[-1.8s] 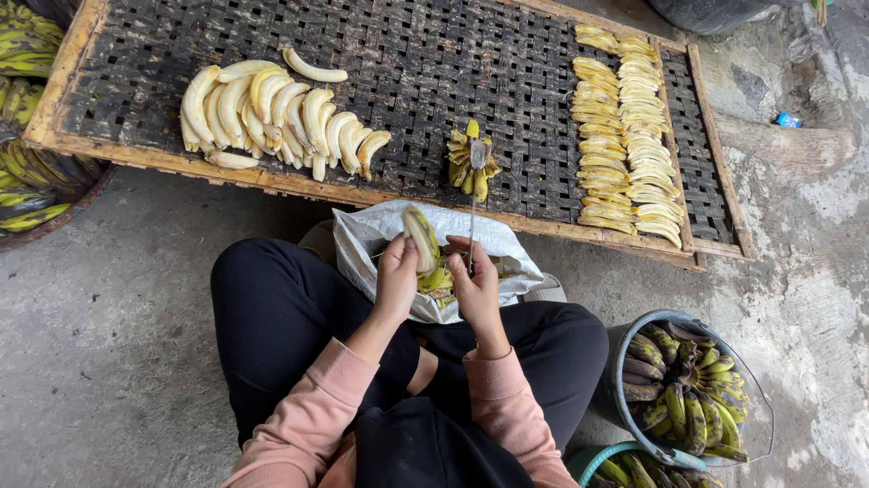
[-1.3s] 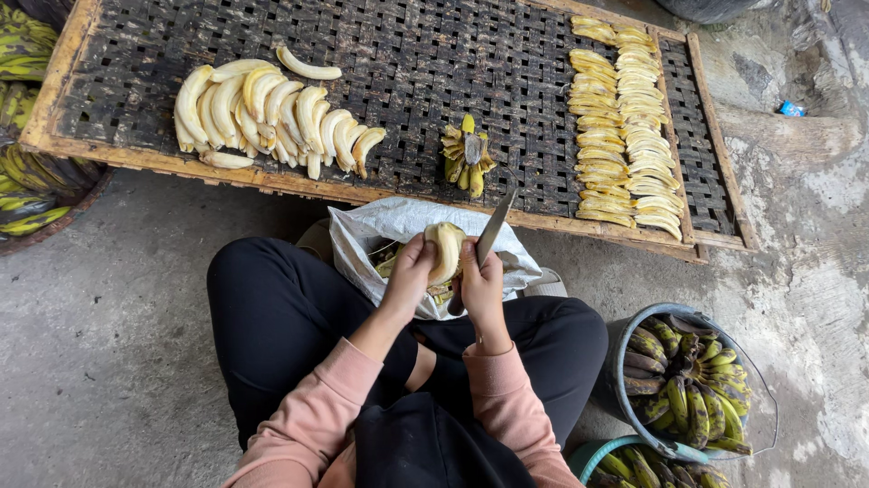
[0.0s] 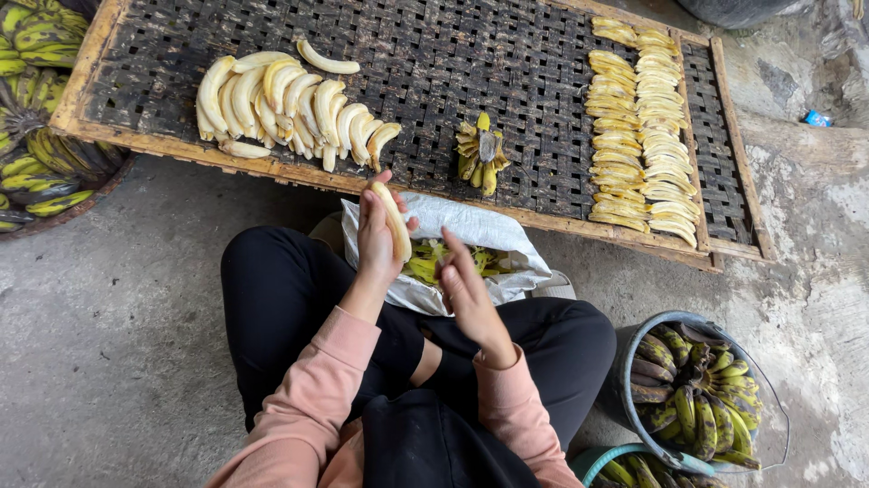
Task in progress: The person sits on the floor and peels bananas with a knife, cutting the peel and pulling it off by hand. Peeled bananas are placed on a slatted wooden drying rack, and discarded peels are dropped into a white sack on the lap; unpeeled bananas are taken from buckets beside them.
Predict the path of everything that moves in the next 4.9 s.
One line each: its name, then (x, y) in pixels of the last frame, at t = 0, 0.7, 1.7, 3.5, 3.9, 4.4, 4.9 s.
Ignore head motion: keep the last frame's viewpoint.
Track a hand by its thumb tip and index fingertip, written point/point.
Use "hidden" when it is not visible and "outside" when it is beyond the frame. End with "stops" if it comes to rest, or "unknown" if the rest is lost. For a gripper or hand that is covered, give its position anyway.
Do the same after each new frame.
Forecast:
kitchen knife: (444, 260) (416, 262) hidden (571, 232) (590, 241) (559, 231) (458, 238)
banana: (394, 222) (392, 209) (436, 260) (253, 62) stops
banana: hidden hidden hidden hidden hidden (497, 130) (440, 238)
small bunch of bananas: (482, 155) (482, 155) (482, 155) (482, 155) (476, 151) (465, 161) (461, 174)
left hand: (367, 192)/(386, 175) (355, 174)/(381, 163) (415, 219)/(440, 215) (392, 76)/(391, 51) (491, 195)/(504, 182) (495, 149)/(493, 137) (444, 249)/(439, 220)
right hand: (446, 270)/(444, 234) (429, 284)/(424, 247) (439, 261)/(441, 227) (560, 252)/(602, 225) (573, 262)/(622, 239) (546, 252)/(585, 225) (461, 264)/(471, 228)

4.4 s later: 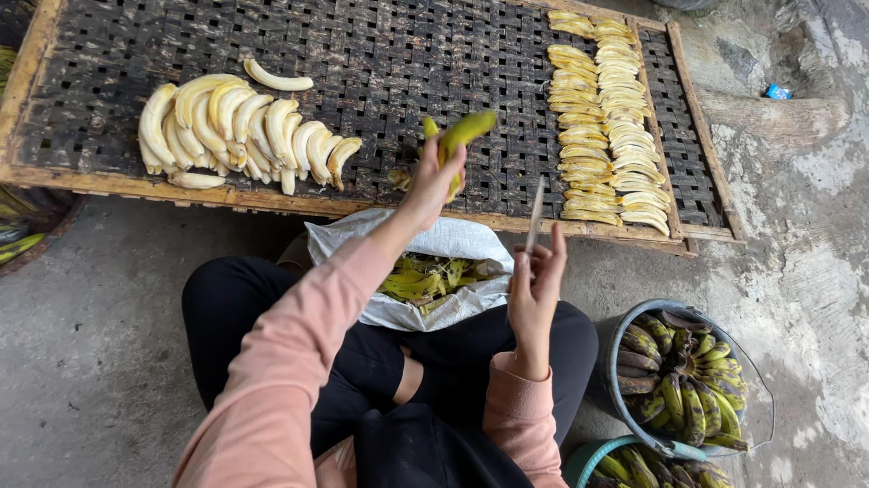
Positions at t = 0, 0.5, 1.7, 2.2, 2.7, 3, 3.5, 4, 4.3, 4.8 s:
kitchen knife: (532, 233) (429, 251) (431, 262) (431, 253) (429, 251) (458, 237) (464, 231) (450, 250) (459, 245) (432, 242)
banana: (462, 134) (412, 252) (321, 212) (387, 240) (387, 254) (400, 305) (395, 254) (416, 279) (397, 286) (393, 248)
left hand: (462, 154)/(460, 142) (418, 262)/(409, 234) (325, 217)/(301, 197) (383, 235)/(373, 218) (401, 265)/(405, 259) (388, 318)/(403, 307) (385, 257)/(402, 258) (403, 263)/(416, 257) (404, 288)/(405, 249) (400, 265)/(393, 237)
right hand: (521, 256)/(557, 225) (435, 278)/(442, 240) (441, 248)/(421, 264) (403, 275)/(421, 244) (439, 268)/(440, 251) (459, 252)/(465, 245) (446, 249)/(440, 238) (427, 265)/(421, 266) (434, 249)/(431, 250) (413, 257)/(415, 242)

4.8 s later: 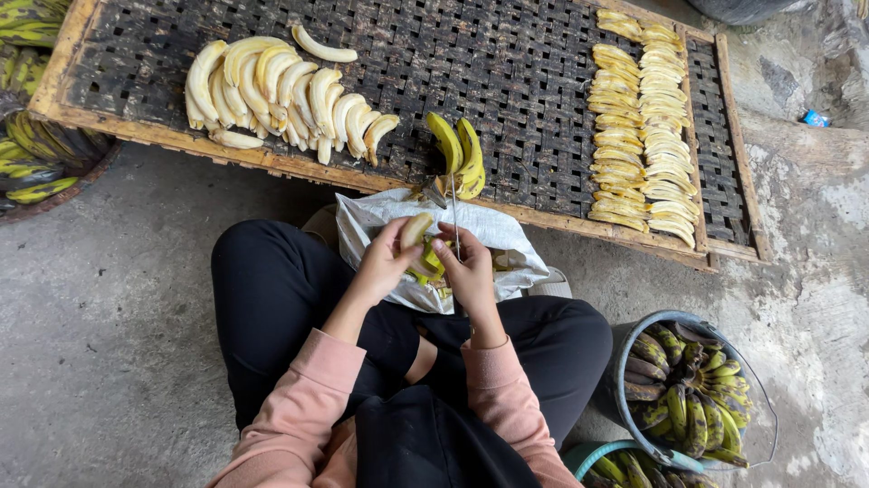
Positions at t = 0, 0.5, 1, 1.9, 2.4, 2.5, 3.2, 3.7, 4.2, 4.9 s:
kitchen knife: (456, 228) (491, 228) (411, 253) (410, 255) (423, 234) (425, 230) (440, 205) (536, 219) (533, 224) (551, 233)
banana: (415, 230) (372, 215) (377, 192) (384, 206) (419, 243) (424, 250) (405, 241) (230, 32) (217, 62) (217, 62)
banana: (470, 145) (470, 145) (470, 145) (470, 145) (470, 145) (470, 145) (470, 145) (470, 145) (470, 145) (491, 154)
left hand: (421, 248)/(417, 219) (352, 200)/(349, 181) (351, 169)/(360, 149) (352, 170)/(374, 155) (395, 194)/(420, 195) (406, 201)/(426, 204) (427, 222)/(435, 209) (255, 50)/(240, 36) (334, 18)/(332, 0) (478, 183)/(474, 157)
right hand: (436, 241)/(440, 226) (464, 242)/(463, 243) (422, 275)/(423, 232) (425, 280)/(420, 240) (437, 270)/(434, 231) (439, 267)/(437, 231) (455, 247)/(465, 201) (526, 245)/(566, 210) (525, 250)/(565, 218) (538, 254)/(585, 230)

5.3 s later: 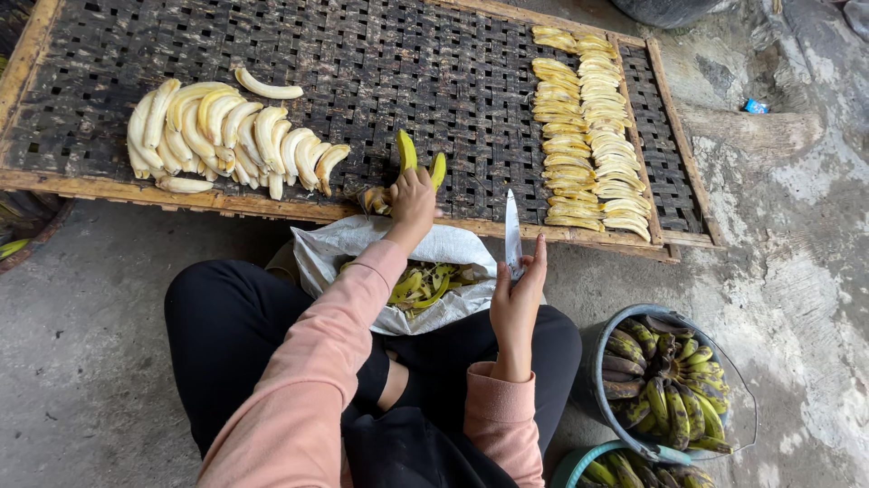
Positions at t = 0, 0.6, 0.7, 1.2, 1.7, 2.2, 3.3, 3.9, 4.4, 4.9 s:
kitchen knife: (512, 243) (472, 284) (453, 257) (381, 264) (393, 254) (419, 269) (411, 255) (435, 261) (439, 250) (438, 250)
banana: (434, 176) (418, 192) (404, 222) (320, 256) (321, 253) (281, 227) (365, 272) (341, 275) (378, 299) (391, 280)
left hand: (434, 202)/(421, 169) (422, 199)/(413, 174) (400, 234)/(402, 205) (354, 266)/(364, 249) (363, 275)/(372, 258) (289, 225)/(294, 204) (367, 250)/(392, 245) (347, 253)/(371, 250) (393, 273)/(412, 275) (386, 262)/(409, 266)
right hand: (503, 264)/(543, 238) (475, 267)/(495, 231) (455, 273)/(466, 235) (390, 290)/(391, 253) (401, 269)/(388, 270) (417, 267)/(419, 263) (403, 267)/(407, 261) (428, 266)/(435, 257) (424, 256)/(415, 258) (421, 264)/(414, 267)

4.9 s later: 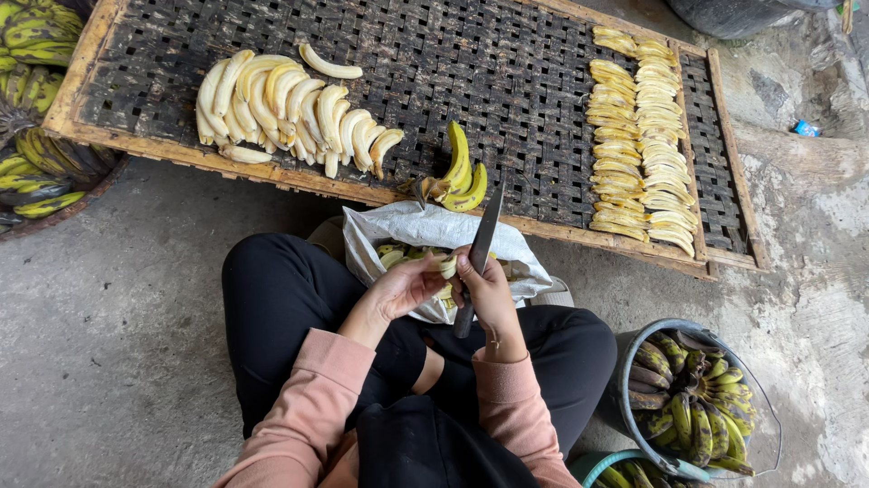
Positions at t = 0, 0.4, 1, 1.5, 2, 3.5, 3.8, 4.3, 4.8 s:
kitchen knife: (481, 244) (561, 254) (459, 246) (501, 254) (470, 254) (425, 273) (429, 279) (424, 211) (425, 215)
banana: (437, 268) (384, 236) (413, 240) (408, 238) (435, 257) (397, 216) (407, 224) (422, 264) (406, 266)
left hand: (424, 250)/(445, 257) (360, 222)/(377, 208) (396, 229)/(406, 215) (415, 237)/(411, 218) (445, 274)/(420, 226) (359, 170)/(387, 164) (371, 176)/(401, 172) (393, 209)/(418, 215) (412, 230)/(424, 217)
right hand: (463, 255)/(455, 258) (539, 250)/(533, 246) (449, 259)/(451, 252) (478, 249)/(478, 242) (447, 258)/(458, 246) (435, 294)/(432, 253) (436, 291)/(432, 249) (435, 280)/(430, 242) (427, 270)/(432, 231)

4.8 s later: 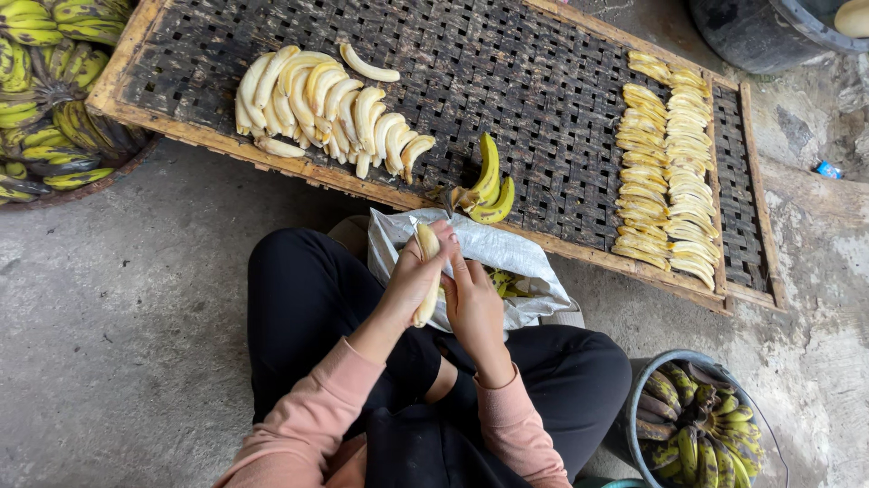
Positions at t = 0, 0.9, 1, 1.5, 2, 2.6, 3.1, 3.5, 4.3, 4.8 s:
kitchen knife: (449, 224) (546, 254) (546, 255) (546, 261) (560, 266) (510, 258) (465, 257) (462, 255) (462, 263) (490, 241)
banana: (429, 274) (234, 95) (227, 95) stops
banana: (489, 164) (489, 164) (489, 164) (487, 160) (485, 143) (476, 243) (418, 240) (419, 243) (422, 237) (433, 254)
left hand: (435, 238)/(447, 225) (233, 67)/(238, 74) (216, 56)/(219, 55) (504, 189)/(479, 153) (508, 162)/(493, 147) (463, 243)/(487, 224) (432, 256)/(449, 240) (421, 259)/(423, 229) (418, 237)/(419, 212) (423, 245)/(439, 234)
right hand: (446, 279)/(455, 240) (541, 274)/(577, 247) (540, 275)/(577, 248) (540, 280)/(576, 255) (551, 284)/(585, 264) (511, 282)/(529, 245) (466, 276)/(472, 252) (476, 246)/(456, 261) (443, 272)/(453, 253) (487, 256)/(490, 251)

